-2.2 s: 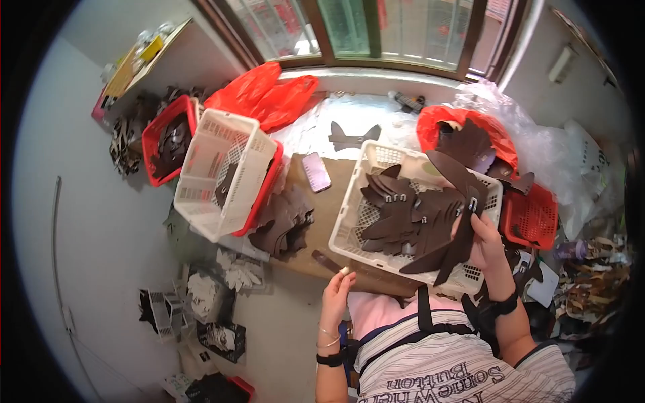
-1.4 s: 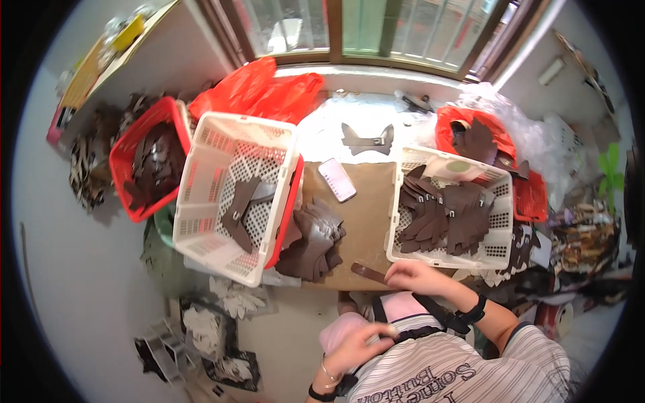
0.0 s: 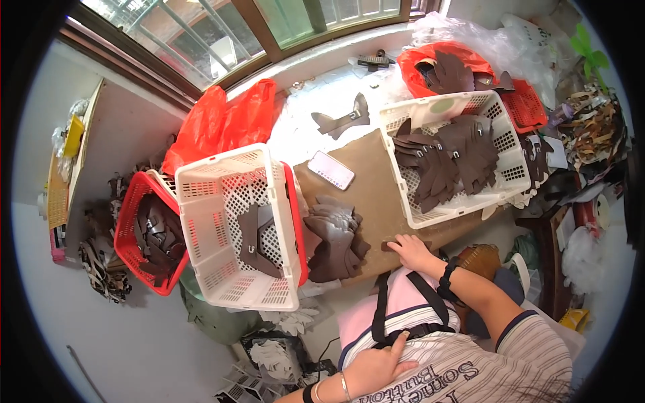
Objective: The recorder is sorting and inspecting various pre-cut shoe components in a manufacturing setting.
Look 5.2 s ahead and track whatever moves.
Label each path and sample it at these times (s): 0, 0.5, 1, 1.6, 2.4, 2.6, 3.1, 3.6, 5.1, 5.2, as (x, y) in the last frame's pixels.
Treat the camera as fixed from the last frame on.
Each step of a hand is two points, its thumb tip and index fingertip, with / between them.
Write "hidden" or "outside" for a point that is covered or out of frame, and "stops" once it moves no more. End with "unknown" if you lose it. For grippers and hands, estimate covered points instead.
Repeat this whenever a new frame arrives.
brown leather strap with buckle: (395, 247) (391, 246) (396, 246) (393, 245) (395, 224) (383, 229) (379, 273) (446, 282) (509, 217) (511, 216)
bundle of buckled brown leather uppers: (254, 238) (254, 238) (254, 238) (263, 232) (233, 242) (234, 245) (275, 273) (351, 255) (460, 167) (460, 167)
left hand: (414, 364)/(404, 330) (417, 353)/(406, 315) (409, 326)/(407, 292) (271, 247)/(245, 238) (228, 252)/(227, 234) (227, 269)/(222, 236) (265, 305)/(272, 264) (348, 290)/(358, 262) (463, 176)/(492, 179) (464, 176)/(492, 179)
right hand: (403, 255)/(391, 245) (396, 252)/(387, 241) (378, 238)/(376, 236) (370, 232)/(371, 230) (382, 210)/(381, 210) (369, 216)/(367, 214) (369, 275)/(365, 257) (435, 272)/(424, 265) (512, 197)/(508, 175) (513, 197)/(511, 174)

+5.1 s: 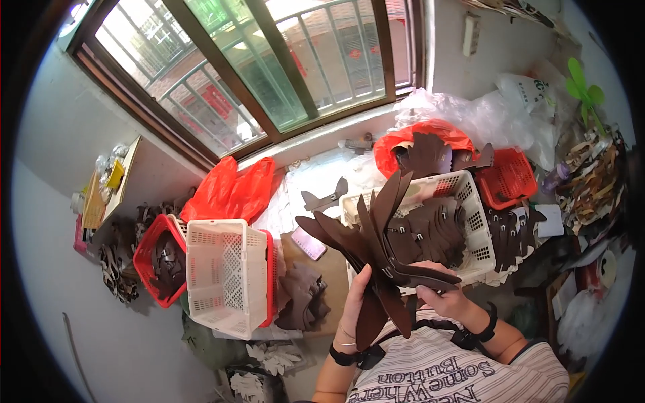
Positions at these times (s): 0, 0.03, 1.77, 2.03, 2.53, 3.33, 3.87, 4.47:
brown leather strap with buckle: (412, 305) (411, 305) hidden hidden (388, 287) (364, 242) (359, 263) (413, 283)
bundle of buckled brown leather uppers: (378, 257) (376, 257) (338, 290) (355, 285) (356, 269) (323, 193) stops
left hand: (360, 267)/(392, 271) (361, 267)/(392, 271) (348, 305)/(371, 251) (357, 284)/(372, 268) (339, 274)/(350, 266) (318, 207)/(325, 208) (333, 266)/(348, 263) (392, 308)/(399, 297)
right hand: (418, 288)/(413, 268) (416, 288)/(412, 268) (394, 311)/(375, 313) (394, 309)/(375, 294) (370, 260)/(374, 258) (360, 224)/(353, 224) (369, 237)/(363, 235) (428, 255)/(419, 247)

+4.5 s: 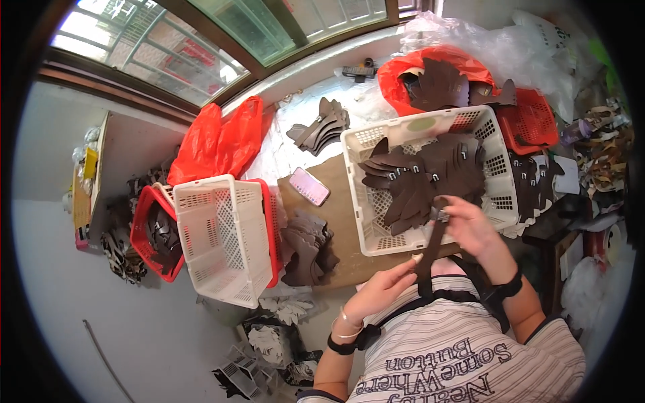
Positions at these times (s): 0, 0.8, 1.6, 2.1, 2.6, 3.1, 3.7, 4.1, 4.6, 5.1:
brown leather strap with buckle: (433, 242) (508, 221) (541, 120) (541, 208) (487, 230) (467, 240) (420, 224) (440, 244) (457, 264) (455, 280)
white plastic basket with green sticker: (428, 181) (428, 180) (440, 86) (433, 83) stops
stack of plain brown leather cutouts: (307, 249) (307, 249) (307, 249) (308, 247) (308, 244) (308, 251) (327, 252) (347, 243) (353, 254) (353, 254)
brown wing-shaped leather piece: hidden hidden hidden hidden hidden hidden hidden hidden (346, 241) (429, 256)
left hand: (410, 272)/(416, 257) (369, 247)/(376, 247) (342, 152)/(351, 151) (370, 137)/(382, 142) (310, 266)/(304, 267) (315, 260)/(302, 250) (350, 247)/(319, 241) (376, 254)/(349, 243) (348, 248)/(344, 252) (429, 281)/(430, 275)
right hand: (450, 209)/(438, 197) (498, 205)/(500, 203) (535, 86)/(531, 88) (543, 199)/(540, 203) (481, 210)/(477, 206) (456, 220)/(452, 215) (401, 214)/(397, 213) (432, 239)/(424, 227) (459, 262)/(457, 246) (459, 279)/(463, 270)

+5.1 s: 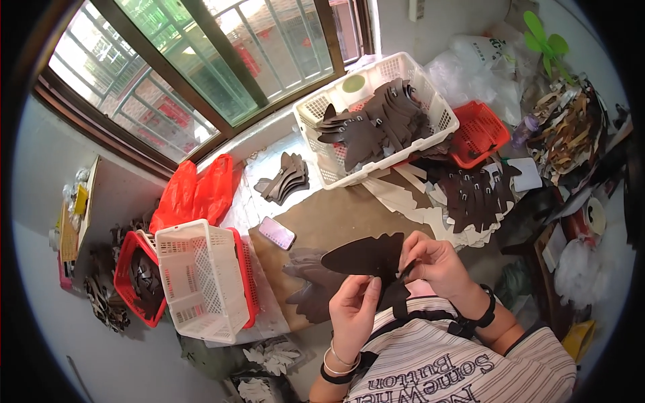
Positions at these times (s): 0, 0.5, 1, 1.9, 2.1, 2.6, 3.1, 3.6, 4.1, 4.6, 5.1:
brown leather strap with buckle: (403, 276) (422, 281) (425, 287) (411, 288) (408, 288) hidden hidden hidden hidden (384, 235) (384, 235)
brown wing-shaped leather piece: (373, 259) (401, 264) (409, 272) (404, 286) (396, 300) (414, 321) (403, 331) (403, 323) (382, 285) (379, 231) (379, 231)
left hand: (378, 282)/(379, 278) (401, 291)/(401, 286) (408, 297)/(409, 290) (406, 301)/(404, 300) (408, 311)/(395, 295) (405, 342)/(404, 333) (407, 348)/(404, 349) (400, 348)/(403, 343) (393, 298)/(356, 280) (360, 241)/(351, 244) (339, 290)/(313, 290)
right hand: (407, 275)/(408, 265) (428, 281)/(426, 269) (434, 287)/(430, 277) (415, 289)/(417, 268) (417, 307)/(420, 284) (436, 339)/(431, 334) (429, 349)/(420, 344) (425, 325)/(421, 326) (397, 292)/(403, 279) (443, 185)/(444, 184) (453, 181)/(452, 174)

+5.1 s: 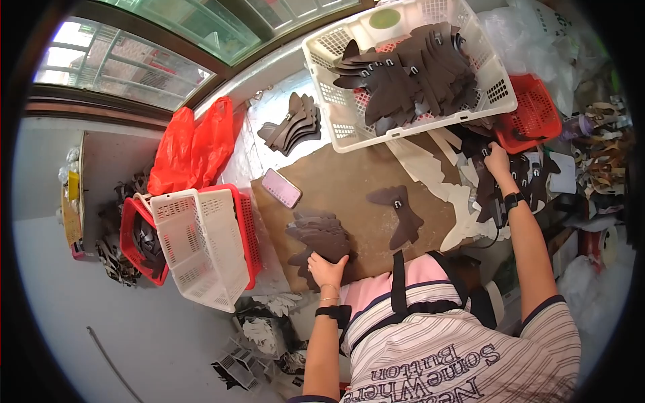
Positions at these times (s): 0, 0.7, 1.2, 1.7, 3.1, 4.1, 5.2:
brown leather strap with buckle: (487, 156) (413, 261) (404, 288) (421, 297) (439, 319) hidden hidden
brown wing-shaped leather piece: (322, 252) (331, 237) (377, 271) (389, 290) (382, 331) (381, 370) (378, 348)
left hand: (344, 256)/(317, 253) (339, 247)/(340, 251) (386, 293)/(384, 284) (393, 315)/(393, 303) (396, 329)/(388, 328) (392, 365)/(382, 368) (380, 353)/(372, 358)
right hand: (489, 158)/(490, 148) (419, 246)/(409, 233) (409, 295)/(409, 289) (426, 306)/(422, 295) (406, 329)/(409, 334) (410, 366)/(400, 373) (399, 341)/(399, 343)

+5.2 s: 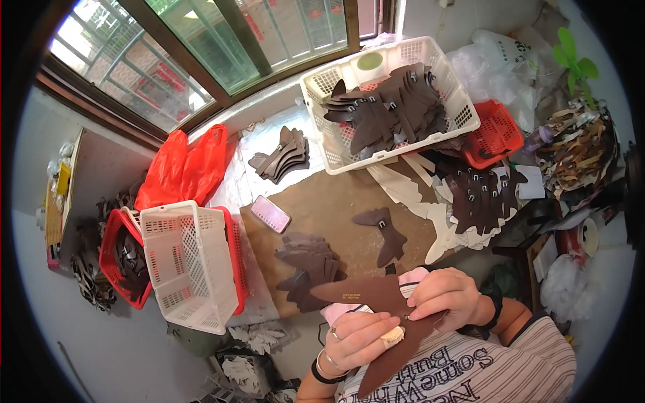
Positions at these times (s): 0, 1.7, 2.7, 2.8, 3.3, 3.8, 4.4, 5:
brown wing-shaped leather piece: (398, 317) (388, 222) stops
brown leather strap with buckle: hidden (432, 246) (435, 273) (411, 286) (423, 278) (421, 281) hidden hidden
brown wing-shaped leather piece: hidden (307, 265) (372, 237) (381, 242) (399, 264) (407, 278) (414, 286) (411, 303)
left hand: (396, 334)/(392, 334) (305, 277)/(299, 271) (374, 257)/(373, 254) (379, 261)/(380, 260) (403, 286)/(401, 279) (407, 294)/(407, 286) (409, 293)/(406, 277) (401, 303)/(412, 291)
right hand: (412, 318)/(414, 313) (445, 213)/(439, 209) (438, 260)/(432, 251) (423, 268)/(420, 256) (423, 276)/(426, 269) (425, 282)/(427, 271) (421, 283)/(425, 266) (434, 297)/(428, 298)

